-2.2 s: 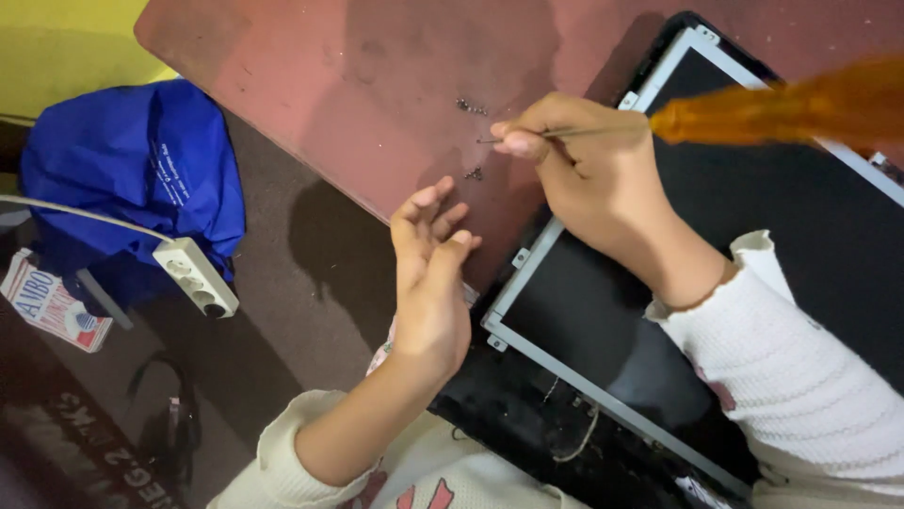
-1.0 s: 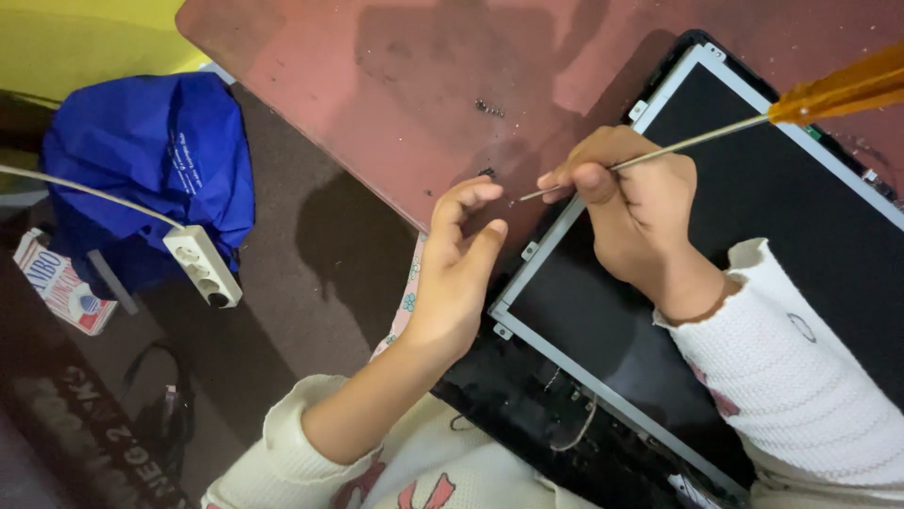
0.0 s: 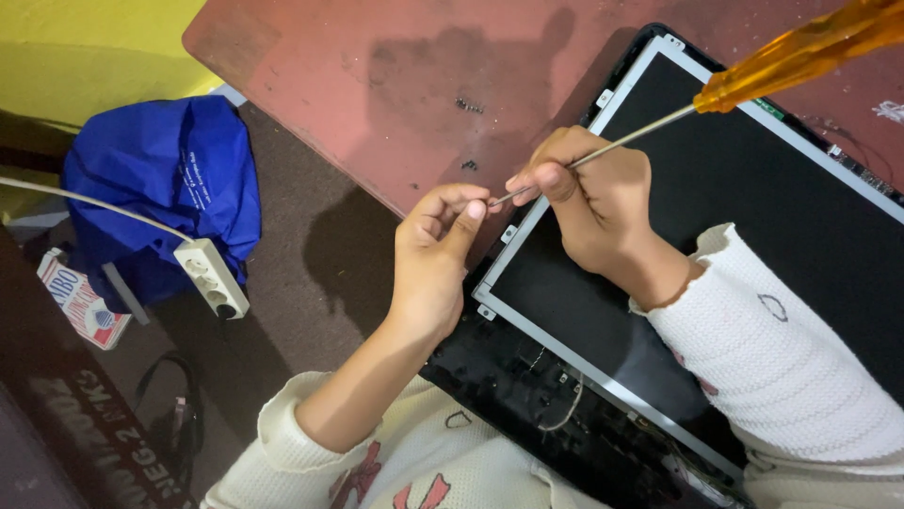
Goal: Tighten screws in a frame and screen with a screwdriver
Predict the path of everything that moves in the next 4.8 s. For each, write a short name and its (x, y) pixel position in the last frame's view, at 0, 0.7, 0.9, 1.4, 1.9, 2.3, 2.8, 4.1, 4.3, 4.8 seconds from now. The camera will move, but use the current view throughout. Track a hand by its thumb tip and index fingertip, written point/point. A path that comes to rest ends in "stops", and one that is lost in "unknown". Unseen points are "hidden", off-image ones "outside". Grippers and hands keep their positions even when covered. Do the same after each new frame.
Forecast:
orange-handled screwdriver: (689, 110) (707, 191) (687, 240) (671, 231) (827, 93) (834, 81) (788, 105) (806, 59) (790, 57) (797, 64)
small black screw: (489, 204) (480, 219) (474, 216) (471, 214) (609, 127) (624, 121) (617, 128) stops
left hand: (480, 202)/(484, 186) (458, 188)/(479, 211) (458, 185)/(480, 214) (459, 189)/(483, 222) (462, 209)/(508, 221) (533, 283)/(526, 242) (541, 294)/(534, 253) (541, 285)/(535, 252) stops
right hand: (535, 158)/(517, 185) (528, 200)/(517, 213) (520, 222)/(509, 225) (510, 210)/(503, 224) (730, 100)/(688, 105) (719, 89)/(687, 107) (705, 102)/(681, 120) (665, 97)/(627, 118) (629, 107)/(636, 123) (658, 103)/(621, 133)

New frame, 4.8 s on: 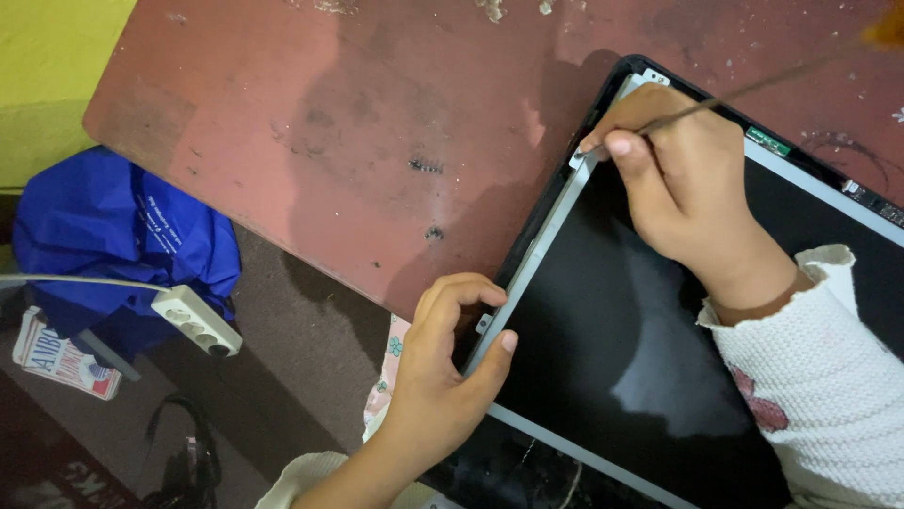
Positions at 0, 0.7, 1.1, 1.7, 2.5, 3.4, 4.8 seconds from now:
orange-handled screwdriver: (791, 71) (783, 63) (795, 174) (801, 60) (750, 49) (772, 49) (815, 78)
opened LCD monitor: (720, 351) (720, 351) (720, 351) (720, 351) (720, 351) (738, 385) (709, 365)
small black screw: (578, 158) (576, 158) (574, 155) (573, 155) (573, 152) (559, 176) (526, 200)
left hand: (510, 334)/(505, 303) (508, 332)/(505, 303) (504, 331)/(501, 303) (502, 330)/(500, 304) (505, 329)/(503, 302) (495, 365)/(495, 333) (403, 229)/(405, 228)
right hand: (623, 129)/(587, 152) (613, 129)/(586, 141) (620, 139)/(581, 127) (611, 133)/(590, 152) (605, 111)/(613, 154) (590, 122)/(607, 176) (635, 110)/(611, 126)

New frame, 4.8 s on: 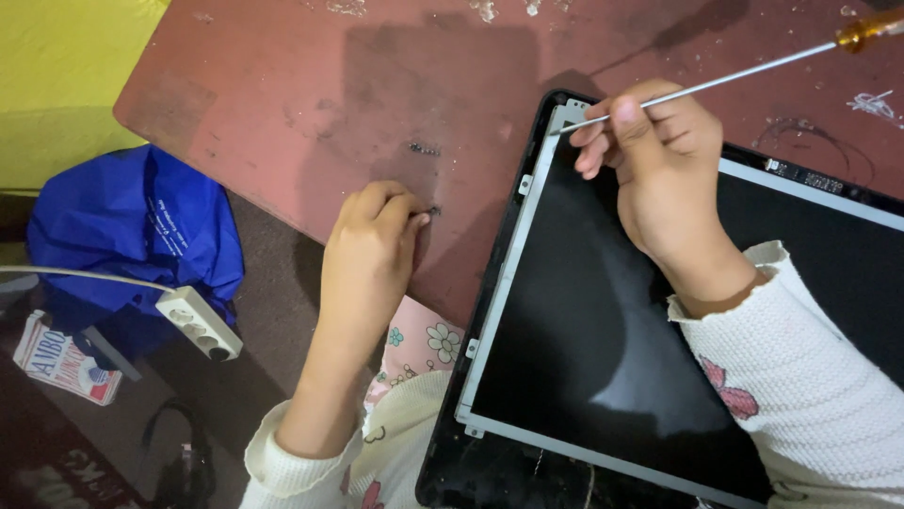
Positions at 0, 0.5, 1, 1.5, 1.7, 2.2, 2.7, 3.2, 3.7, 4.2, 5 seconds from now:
orange-handled screwdriver: (770, 65) (891, 66) (805, 127) (793, 117) (795, 114) (719, 55) (656, 52) (641, 59) (630, 62) stops
small black screw: (429, 213) (495, 159) (593, 77) (601, 75) (609, 77) (608, 74) (592, 98) (584, 107) stops
left hand: (413, 215)/(415, 215) (572, 41)/(585, 61) (580, 57)/(598, 80) (590, 58)/(609, 82) (597, 63)/(613, 87) (557, 52)/(561, 37) (516, 60)/(517, 34) (524, 60)/(532, 36) (542, 57)/(558, 40) (543, 59)/(564, 43) (556, 64)/(569, 45)
right hand: (620, 98)/(600, 115) (722, 38)/(681, 43) (683, 91)/(636, 83) (690, 87)/(641, 81) (692, 85)/(634, 85) (693, 53)/(629, 79) (634, 54)/(605, 88) (614, 55)/(597, 109) (593, 72)/(596, 97) (570, 72)/(597, 106) (601, 84)/(602, 104)

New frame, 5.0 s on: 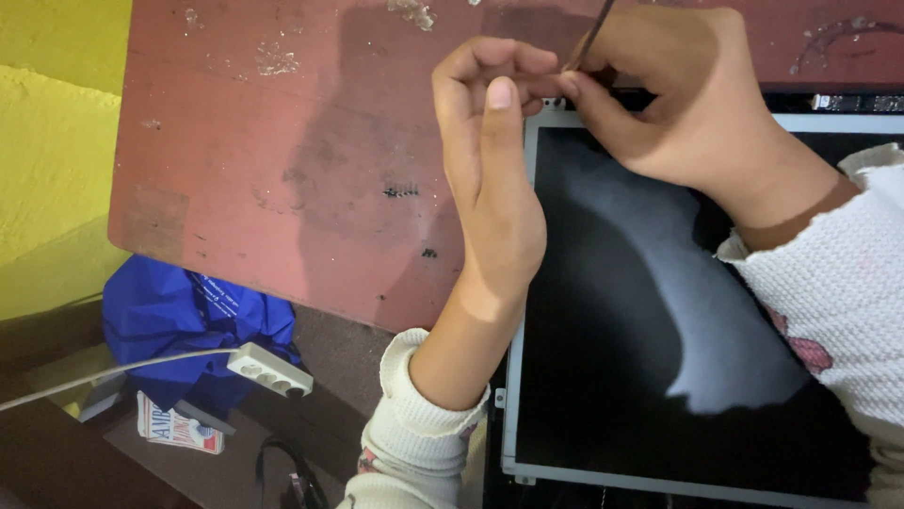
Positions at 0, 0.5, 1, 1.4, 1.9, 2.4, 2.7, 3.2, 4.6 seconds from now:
orange-handled screwdriver: (596, 25) (589, 21) (618, 14) (623, 17) (622, 14) (647, 16) (646, 5) (632, 2) (586, 35)
left hand: (497, 90)/(511, 54) (513, 80)/(525, 53) (514, 85)/(532, 61) (519, 86)/(536, 63) (524, 87)/(537, 62) (524, 82)/(539, 62) (522, 85)/(537, 63) (523, 85)/(534, 66) (514, 62)/(529, 45)
right hand: (572, 68)/(579, 91) (580, 66)/(570, 76) (575, 52)/(567, 42) (554, 74)/(572, 73) (579, 47)/(582, 63) (583, 66)/(569, 44) (594, 48)/(574, 76) (608, 47)/(567, 45) (563, 33)/(575, 30)

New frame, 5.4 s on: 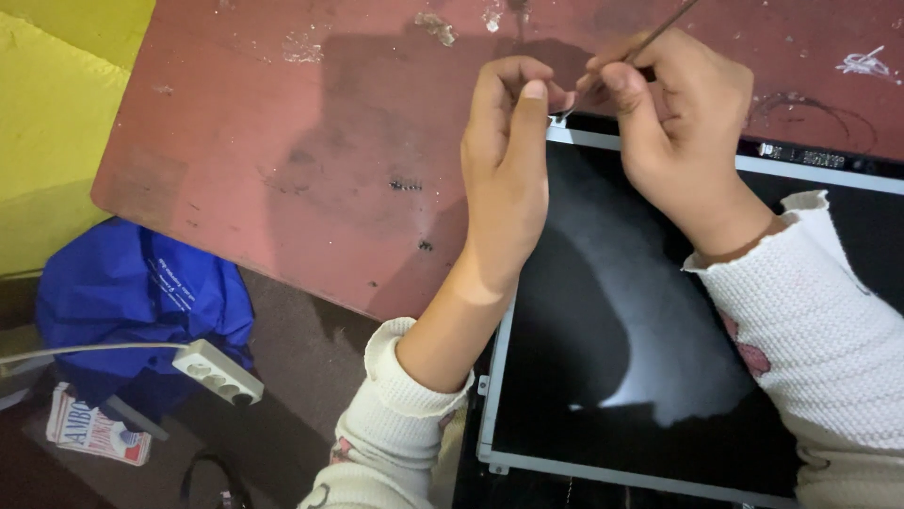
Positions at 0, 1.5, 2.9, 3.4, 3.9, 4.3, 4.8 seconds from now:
orange-handled screwdriver: (661, 28) (743, 25) (691, 42) (749, 12) outside outside outside
opened LCD monitor: (720, 339) (720, 339) (720, 339) (720, 339) (720, 339) (798, 386) (771, 260)
small black screw: (559, 120) (571, 122) (569, 119) (569, 119) (588, 100) (588, 100) hidden
left hand: (531, 87)/(549, 80) (554, 96)/(589, 106) (552, 92)/(577, 92) (698, 301)/(720, 288) unknown
right hand: (618, 62)/(597, 71) (627, 66)/(602, 7) (626, 81)/(589, 91) (678, 46)/(672, 78) outside outside outside

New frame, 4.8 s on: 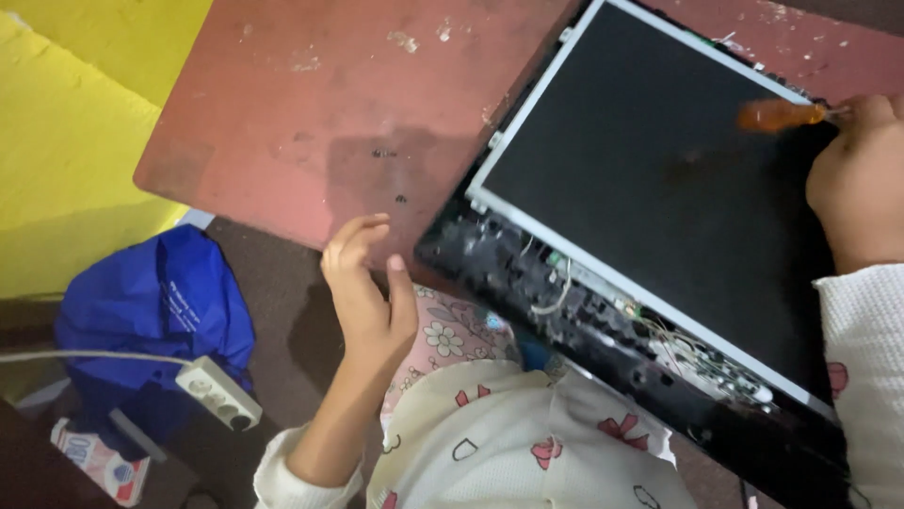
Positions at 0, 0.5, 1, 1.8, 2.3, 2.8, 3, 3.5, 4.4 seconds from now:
orange-handled screwdriver: (819, 113) (807, 97) (800, 166) (706, 312) (669, 341) (620, 380) (618, 377) (656, 344) (669, 341)
opened LCD monitor: (678, 219) (689, 204) (690, 195) (652, 172) (607, 187) stops
small black screw: hidden hidden hidden hidden hidden (419, 230) (419, 226) (505, 293) (509, 284)
left hand: (397, 261)/(400, 239) (640, 372)/(650, 307) (512, 170)/(528, 88) (484, 307)/(461, 246) (411, 258)/(397, 222) (410, 235)/(411, 227) (408, 228)/(410, 227) (480, 272)/(479, 276) (498, 267)/(508, 282)
right hand: (856, 130)/(845, 115) (876, 143)/(872, 132) (857, 201)/(874, 226) (744, 296)/(725, 282) (698, 383)/(639, 346) (540, 337)/(529, 333) (539, 335)/(531, 333) (600, 334)/(588, 336) (611, 323)/(605, 332)

